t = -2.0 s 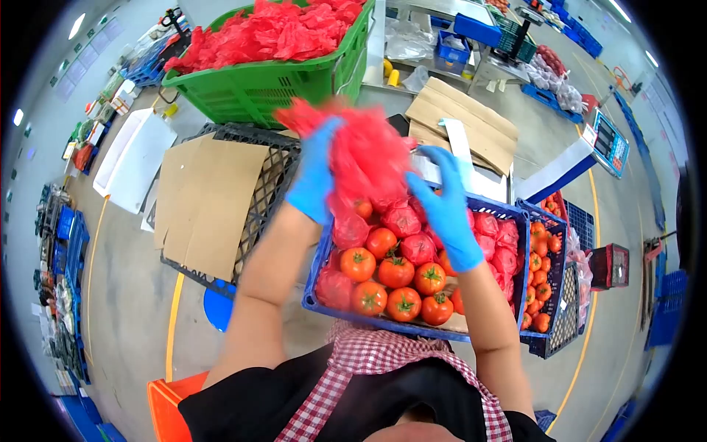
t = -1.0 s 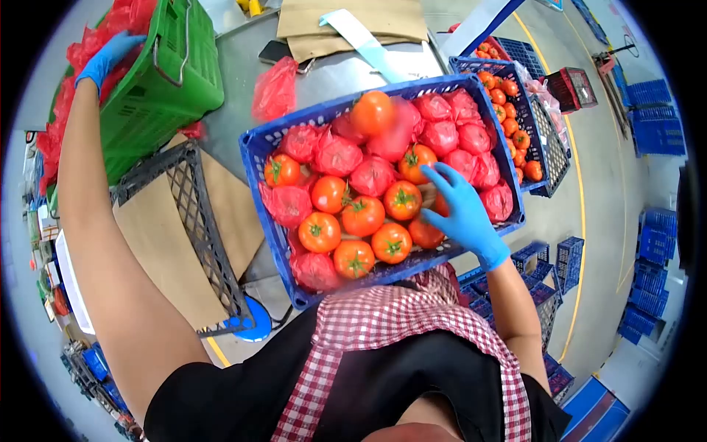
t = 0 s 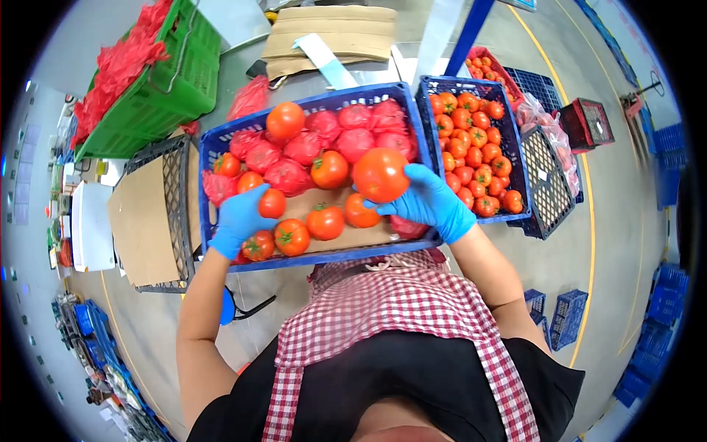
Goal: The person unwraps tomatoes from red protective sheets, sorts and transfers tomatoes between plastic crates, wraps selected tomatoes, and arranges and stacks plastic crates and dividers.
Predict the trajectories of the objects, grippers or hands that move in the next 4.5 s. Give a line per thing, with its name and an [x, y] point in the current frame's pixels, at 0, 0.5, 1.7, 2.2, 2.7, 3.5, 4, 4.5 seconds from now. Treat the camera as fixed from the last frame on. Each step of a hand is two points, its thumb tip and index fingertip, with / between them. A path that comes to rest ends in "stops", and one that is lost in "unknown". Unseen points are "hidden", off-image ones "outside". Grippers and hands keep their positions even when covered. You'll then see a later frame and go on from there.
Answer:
tomato: [381, 175] [500, 157] [457, 204] [452, 207] [461, 205] stops
tomato: [271, 203] [454, 166] [468, 193] [471, 198] stops
tomato: [362, 210] [362, 210] [362, 210] [362, 210] [368, 220] [513, 177] stops
tomato: [325, 221] [325, 221] [330, 199] [328, 199] [310, 183] [338, 166] [474, 129] [489, 177]
tomato: [292, 236] [292, 236] [292, 236] [296, 231] [290, 231] [313, 237] [428, 194] [448, 195]
left hand: [273, 218]/[265, 185] [451, 192]/[431, 146] [334, 221]/[313, 184] [328, 224]/[313, 184] [304, 203]/[294, 181] [293, 192]/[332, 168] [452, 140]/[446, 143] [465, 164]/[472, 166]
right hand: [406, 167]/[369, 163] [527, 161]/[483, 138] [452, 210]/[469, 190] [458, 214]/[460, 199] [408, 203]/[391, 184] [509, 184]/[517, 166] [513, 151]/[511, 135] [481, 173]/[482, 169]

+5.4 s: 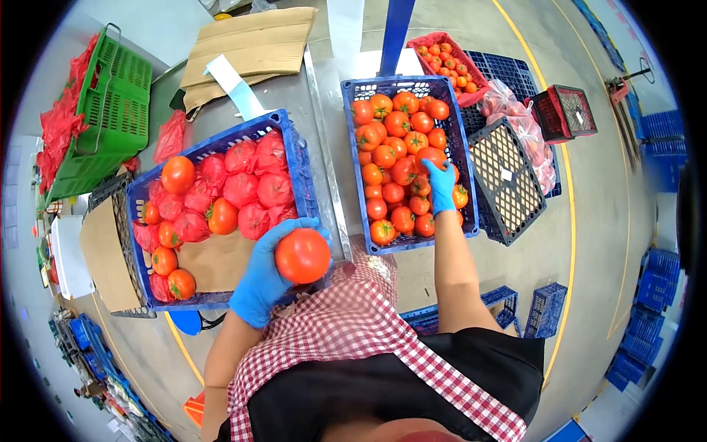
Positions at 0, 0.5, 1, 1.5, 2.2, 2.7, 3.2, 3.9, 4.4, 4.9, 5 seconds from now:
tomato: [302, 255] [369, 176] [448, 150] hidden hidden hidden hidden hidden hidden hidden hidden
tomato: [222, 215] [222, 215] [222, 215] [226, 215] [281, 169] [402, 136] [419, 126] hidden hidden hidden hidden
tomato: [178, 175] [178, 175] [178, 175] [178, 175] [180, 171] [350, 150] [395, 136] hidden hidden hidden hidden
bunch of red wrapping sheets: hidden hidden hidden hidden hidden hidden hidden hidden [194, 207] [205, 231] [203, 205]
crumpled red wrapping sheets: hidden hidden hidden hidden hidden hidden hidden hidden [212, 232] [160, 229] [164, 215]
left hand: [293, 227]/[314, 223] [341, 197]/[339, 165] [206, 232]/[187, 215] [230, 230]/[209, 200] [189, 187]/[167, 163] [292, 178]/[274, 135] [191, 224]/[179, 209] [197, 237]/[172, 216] [219, 249]/[204, 227] [146, 216]/[146, 208] [166, 217]/[151, 203]
right hand: [423, 163]/[437, 162] [388, 174]/[367, 165] [451, 156]/[453, 141] [226, 226]/[196, 200] [291, 178]/[260, 156] [436, 146]/[384, 116] [433, 120]/[415, 126] [315, 129]/[313, 117] [202, 211]/[182, 202] [201, 221]/[198, 214] [197, 186]/[201, 181]

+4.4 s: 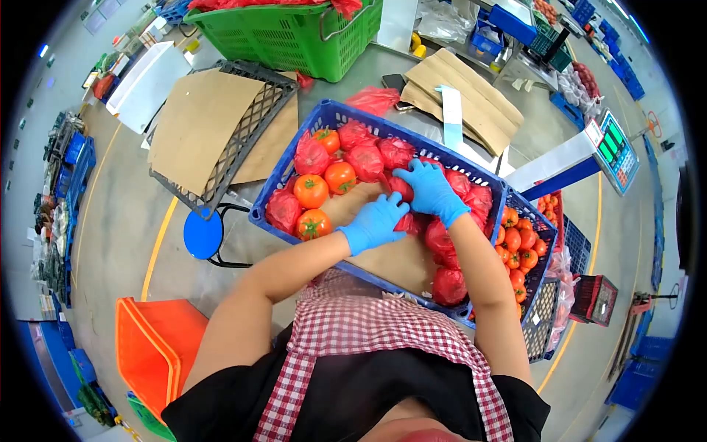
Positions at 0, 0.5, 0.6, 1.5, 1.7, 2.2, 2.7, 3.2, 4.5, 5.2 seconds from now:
bunch of red wrapping sheets: [404, 188] [406, 215] [423, 197] [408, 194] [432, 171] [450, 187] [448, 197] [476, 222] [337, 145] hidden
crumpled red wrapping sheets: [407, 221] [368, 175] [363, 163] [378, 202] [377, 192] [359, 151] [363, 161] [318, 165] [318, 139] hidden
left hand: [401, 238]/[401, 210] [372, 153]/[366, 144] [368, 168]/[355, 140] [373, 201]/[388, 190] [371, 178]/[382, 168] [370, 146]/[358, 121] [366, 143]/[367, 137] [319, 184]/[318, 154] [330, 123]/[350, 121] [361, 47]/[369, 36]
right hand: [407, 197]/[396, 174] [412, 206]/[411, 198] [438, 182]/[439, 180] [412, 193]/[405, 185] [448, 183]/[449, 165] [444, 194]/[450, 186] [446, 214]/[439, 193] [466, 229]/[477, 208] [345, 145]/[365, 114] [466, 254]/[466, 250]

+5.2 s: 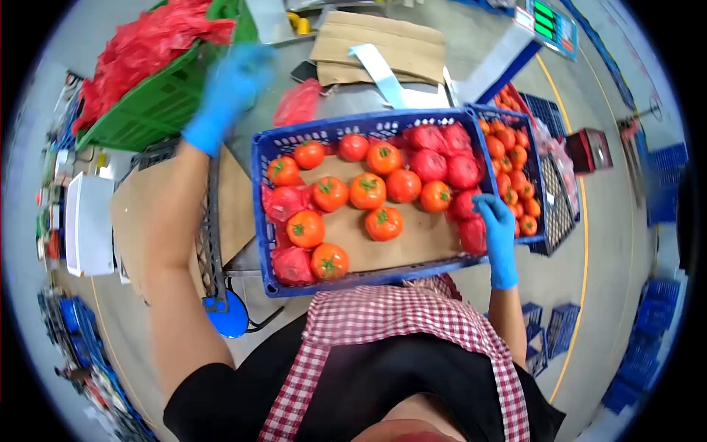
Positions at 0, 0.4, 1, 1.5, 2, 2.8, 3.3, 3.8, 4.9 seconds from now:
tomato: [329, 193] [329, 193] [329, 193] [329, 193] [339, 191] [406, 223] [531, 200] [527, 184] hidden
tomato: [367, 191] [367, 191] [367, 191] [367, 191] [367, 191] [406, 171] [499, 162] [525, 158] hidden
tomato: [383, 223] [383, 223] [383, 223] [383, 223] [382, 227] [503, 194] [546, 174] [537, 173] hidden
tomato: [403, 186] [411, 190] [54, 209] hidden hidden hidden hidden hidden hidden
left hand: [261, 68]/[262, 50] [411, 198]/[416, 175] [72, 202]/[76, 189] [246, 178]/[252, 165] [356, 210]/[349, 162] [405, 163]/[432, 172] [544, 170]/[522, 161] [503, 169]/[491, 157] [470, 195]/[444, 160]
right hand: [478, 203]/[475, 199] [460, 208]/[458, 204] [456, 209]/[450, 208] [458, 210]/[457, 204] [386, 241]/[374, 211] [528, 191]/[491, 180] [562, 183]/[537, 163] [550, 176]/[532, 165] [516, 154]/[508, 153]

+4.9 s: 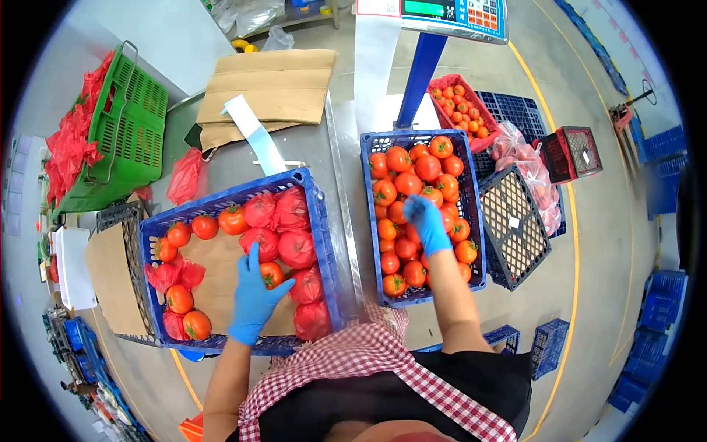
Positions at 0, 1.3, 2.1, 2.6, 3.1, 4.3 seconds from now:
tomato: [270, 275] [205, 269] stops
bunch of red wrapping sheets: [260, 243] [258, 280] [297, 263] [287, 249] [288, 230] [182, 323]
crumpled red wrapping sheets: [175, 274] [187, 269] [186, 262] [174, 292] [183, 297] [187, 333]
left hand: [285, 280]/[253, 246] [175, 281]/[160, 262] [163, 278]/[163, 265] [179, 325]/[167, 309] [172, 296]/[171, 289] [151, 311]/[165, 303]
right hand: [420, 194]/[412, 193] [248, 282]/[242, 270] [282, 266]/[270, 255] [281, 264]/[275, 249] [271, 214]/[270, 203] [169, 302]/[158, 288]

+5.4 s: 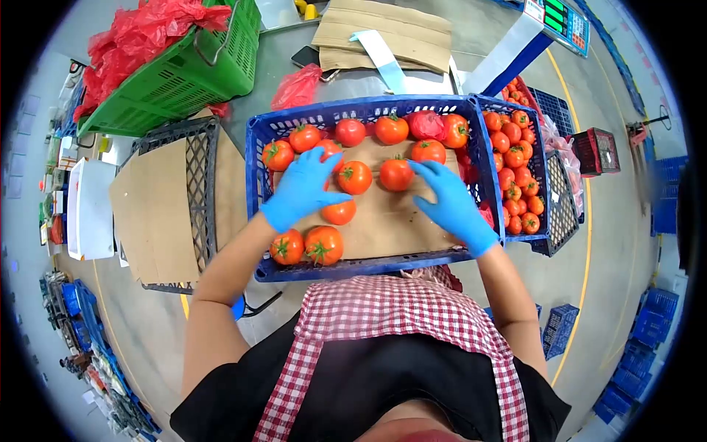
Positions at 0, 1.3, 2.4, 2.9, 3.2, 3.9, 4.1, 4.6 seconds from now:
tomato: [353, 177] [552, 176] [525, 194] [527, 201] [533, 202] hidden hidden hidden
tomato: [397, 173] [569, 176] [544, 165] [544, 165] [544, 165] [544, 165] [544, 165] hidden
tomato: [338, 209] hidden [362, 207] [359, 207] [343, 204] [542, 174] [544, 149] [527, 119]
tomato: [323, 244] [323, 244] [323, 244] [323, 244] [324, 248] [479, 230] [493, 224] [468, 213]
left hand: [342, 193]/[340, 155] [410, 187]/[396, 157] [361, 222]/[347, 191] [360, 223]/[344, 191] [346, 217]/[325, 190] [501, 173]/[511, 183] [516, 167]/[520, 174] [491, 174]/[491, 178]
right hand: [422, 196]/[415, 165] [576, 182]/[559, 168] [532, 200]/[525, 193] [528, 203]/[530, 203] [530, 211]/[534, 209] [541, 191]/[525, 150] [544, 149]/[525, 133] [520, 116]/[523, 116]

